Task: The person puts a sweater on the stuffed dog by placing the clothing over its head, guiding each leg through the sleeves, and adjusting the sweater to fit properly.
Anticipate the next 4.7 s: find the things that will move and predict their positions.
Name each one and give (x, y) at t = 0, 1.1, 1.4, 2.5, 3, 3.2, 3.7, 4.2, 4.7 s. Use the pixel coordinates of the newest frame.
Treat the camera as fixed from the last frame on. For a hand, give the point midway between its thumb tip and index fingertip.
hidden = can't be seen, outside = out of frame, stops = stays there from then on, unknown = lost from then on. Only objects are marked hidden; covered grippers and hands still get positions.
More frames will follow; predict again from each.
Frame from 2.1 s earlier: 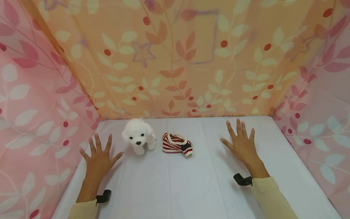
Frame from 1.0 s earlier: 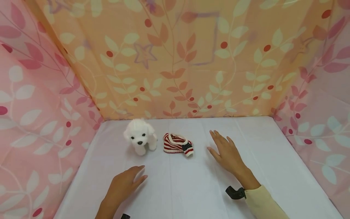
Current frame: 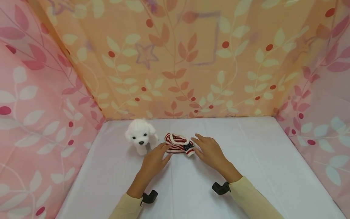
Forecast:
red and white striped sweater: (179, 145) (181, 147) (181, 147) (175, 137) (157, 127) (151, 125) (138, 121) (133, 123) (135, 124)
left hand: (170, 151) (173, 139) (172, 141) (166, 129) (146, 118) (140, 115) (124, 110) (118, 112) (119, 113)
right hand: (192, 145) (188, 147) (188, 147) (185, 133) (170, 121) (164, 118) (149, 113) (142, 114) (145, 114)

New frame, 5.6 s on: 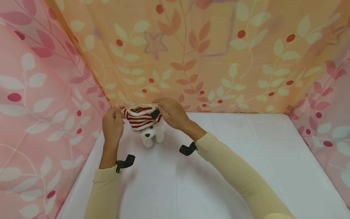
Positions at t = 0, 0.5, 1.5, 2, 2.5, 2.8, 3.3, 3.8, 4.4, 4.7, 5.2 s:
red and white striped sweater: (143, 118) (143, 118) (143, 118) (143, 118) (144, 119) (145, 119) (145, 120) (144, 123) (144, 125) (145, 125) (149, 125)
left hand: (119, 107) (121, 119) (132, 124) (132, 123) (133, 122) (133, 122) (131, 124) (131, 124) (130, 125) (130, 121) (134, 119)
right hand: (155, 104) (167, 114) (160, 121) (160, 119) (160, 121) (160, 121) (160, 124) (160, 125) (162, 126) (165, 118) (160, 114)

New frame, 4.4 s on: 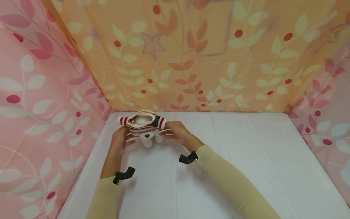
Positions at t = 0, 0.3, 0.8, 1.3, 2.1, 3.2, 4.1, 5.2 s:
white stuffed dog: (149, 136) (149, 136) (152, 135) (154, 139) (155, 139) (154, 139) (154, 123) (153, 123)
red and white striped sweater: (143, 125) (144, 125) (148, 126) (151, 131) (153, 127) (153, 126) (154, 133) (154, 134)
left hand: (129, 125) (129, 122) (133, 120) (138, 124) (141, 128) (141, 135) (137, 141) (136, 138)
right hand: (161, 126) (164, 118) (159, 115) (163, 118) (168, 127) (162, 133) (166, 140) (170, 142)

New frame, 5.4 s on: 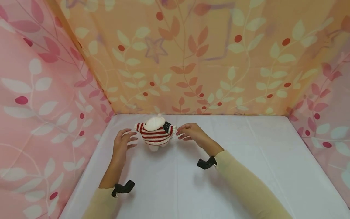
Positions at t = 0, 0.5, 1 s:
left hand: (130, 131) (143, 115) (150, 121)
right hand: (177, 132) (164, 118) (159, 121)

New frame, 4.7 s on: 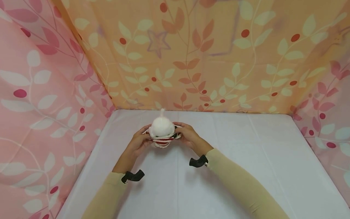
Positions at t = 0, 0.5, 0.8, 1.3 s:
left hand: (151, 131) (144, 129) (141, 136) (159, 147)
right hand: (171, 127) (174, 123) (169, 116) (158, 122)

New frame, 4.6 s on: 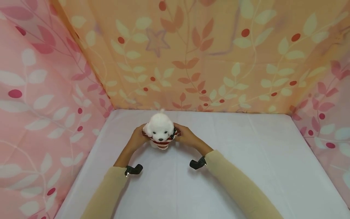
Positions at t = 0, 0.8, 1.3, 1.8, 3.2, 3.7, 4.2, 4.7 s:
white stuffed dog: (160, 129) (179, 131) (190, 148) (193, 156) (190, 157) (186, 157) (185, 160) (185, 163)
red and white striped sweater: (162, 144) (179, 136) (189, 139) (190, 142) (190, 142) (190, 141) (188, 144) (185, 147)
left hand: (152, 132) (170, 141) (178, 151) (180, 157) (178, 148) (178, 148) (178, 150) (180, 159)
right hand: (169, 132) (186, 139) (196, 146) (199, 153) (195, 156) (185, 157) stops

